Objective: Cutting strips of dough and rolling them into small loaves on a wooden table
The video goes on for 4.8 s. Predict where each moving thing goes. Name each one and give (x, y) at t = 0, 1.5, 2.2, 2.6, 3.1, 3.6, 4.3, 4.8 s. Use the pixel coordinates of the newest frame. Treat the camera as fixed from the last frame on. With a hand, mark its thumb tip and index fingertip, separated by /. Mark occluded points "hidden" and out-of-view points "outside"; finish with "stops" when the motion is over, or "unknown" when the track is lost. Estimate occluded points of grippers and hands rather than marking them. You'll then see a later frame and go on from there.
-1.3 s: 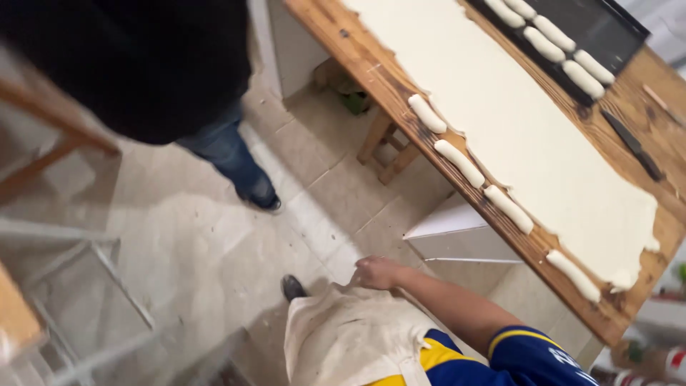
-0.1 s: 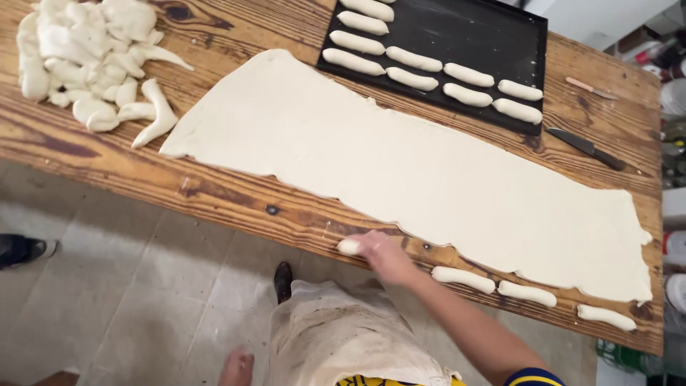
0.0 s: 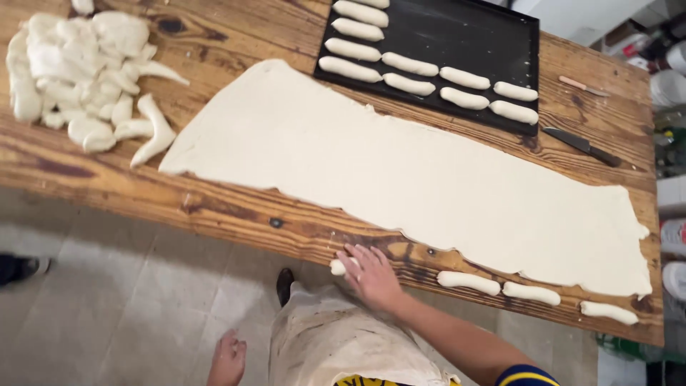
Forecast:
small dough roll: (354, 267) (343, 250) (410, 34) (406, 41) (406, 41) (406, 41) hidden hidden
small dough roll: (468, 282) (468, 282) (468, 282) (468, 282) (468, 282) (463, 276) (389, 249) (382, 252)
left hand: (241, 339)/(235, 333) (323, 255)/(330, 240) (391, 36)/(396, 28) (381, 31)/(383, 13) (326, 200)/(326, 187) (333, 275)/(335, 257) (387, 269)/(390, 235) (381, 279)/(384, 242)
right hand: (343, 275)/(338, 253) (353, 261)/(356, 246) (421, 42)/(425, 30) (440, 56)/(443, 44) (446, 293)/(454, 262) (450, 286)/(450, 264) (388, 260)/(393, 232) (373, 271)/(387, 240)

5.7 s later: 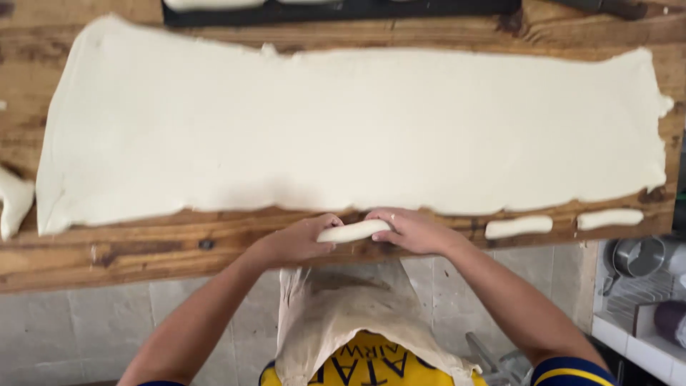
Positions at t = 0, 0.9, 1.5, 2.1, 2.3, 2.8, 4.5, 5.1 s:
small dough roll: (519, 226) (519, 226) (518, 228) (447, 237) (423, 246) (431, 225) hidden hidden

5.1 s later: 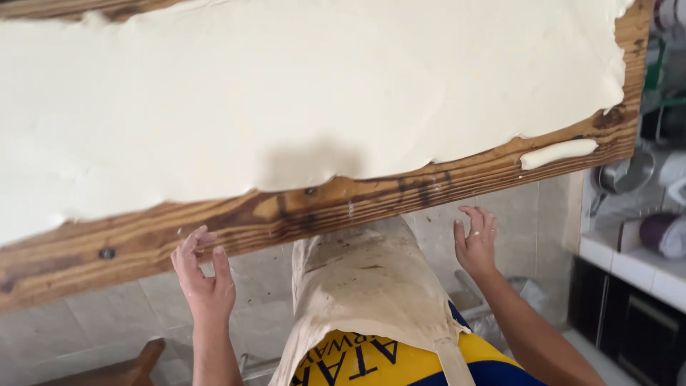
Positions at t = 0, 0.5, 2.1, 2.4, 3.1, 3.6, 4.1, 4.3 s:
small dough roll: (558, 152) (558, 152) (558, 152) (558, 152) (558, 152) (518, 102) (272, 184) (264, 157)
left hand: (216, 252)/(205, 234) outside/(182, 381) outside outside (256, 117)/(245, 91) (242, 211)/(229, 187) (272, 203)/(256, 170) (270, 165)/(244, 130)
right hand: (460, 222)/(462, 209) (348, 273)/(340, 263) outside unknown

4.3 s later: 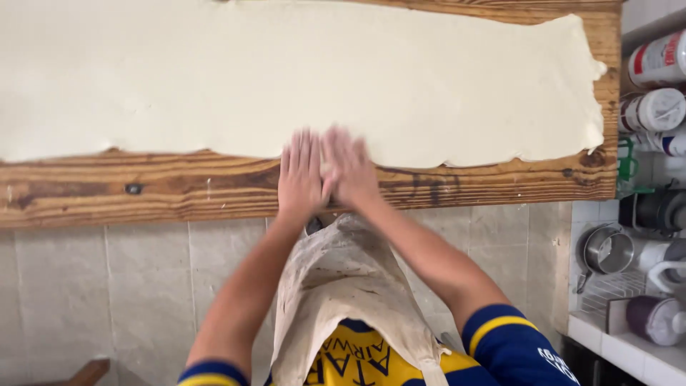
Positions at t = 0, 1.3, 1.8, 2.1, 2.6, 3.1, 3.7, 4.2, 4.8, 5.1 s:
small dough roll: (326, 172) outside hidden hidden hidden hidden hidden hidden hidden hidden
large dough sheet: (289, 77) (289, 77) (289, 77) (289, 77) (289, 77) (251, 63) (252, 64) (260, 67) (285, 77) (279, 70)
left hand: (336, 176)/(320, 142) outside unknown
right hand: (322, 172)/(322, 141) outside unknown

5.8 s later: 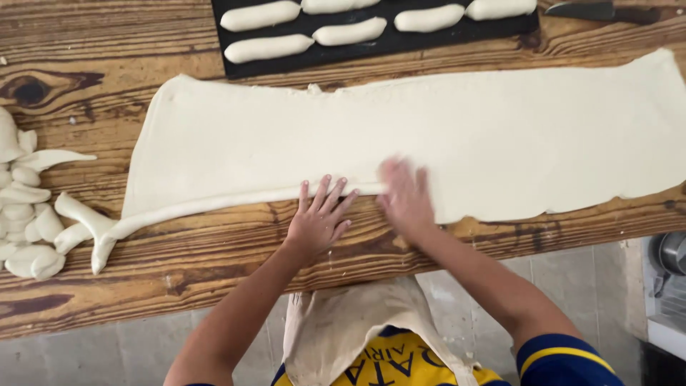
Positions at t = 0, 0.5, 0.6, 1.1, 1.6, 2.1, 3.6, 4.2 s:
large dough sheet: (397, 137) (404, 122) (407, 121) (390, 123) (386, 129) (373, 129) (453, 124) (449, 120)
left hand: (351, 219)/(358, 189) (394, 218)/(402, 186) (406, 222)/(419, 192) (453, 208)/(457, 176) (486, 208)/(491, 176) (516, 193)/(527, 163) (618, 182)/(626, 151) (647, 173)/(663, 143)
right hand: (381, 196)/(389, 166) (449, 167)/(470, 141) (433, 195)/(444, 168) (481, 175)/(498, 144) (511, 180)/(528, 152) (534, 172)/(546, 145) (653, 138)/(671, 107) (667, 144)/outside

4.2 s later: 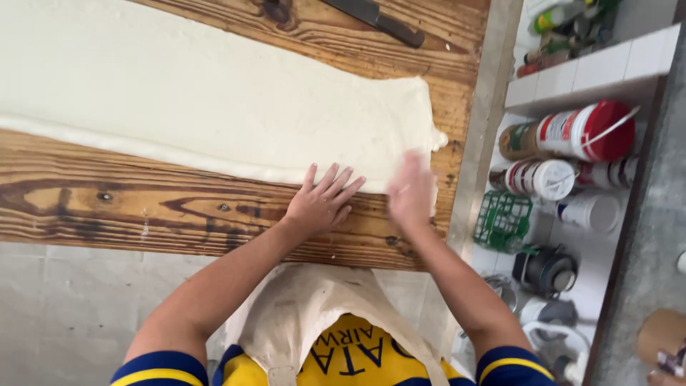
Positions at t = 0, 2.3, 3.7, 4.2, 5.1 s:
large dough sheet: (150, 80) (160, 67) stops
dark-handled knife: (367, 12) outside outside (217, 150) (508, 225)
left hand: (349, 207)/(363, 178) outside unknown
right hand: (386, 184)/(403, 156) outside outside (240, 145)/(205, 142) (517, 255)/(511, 219)

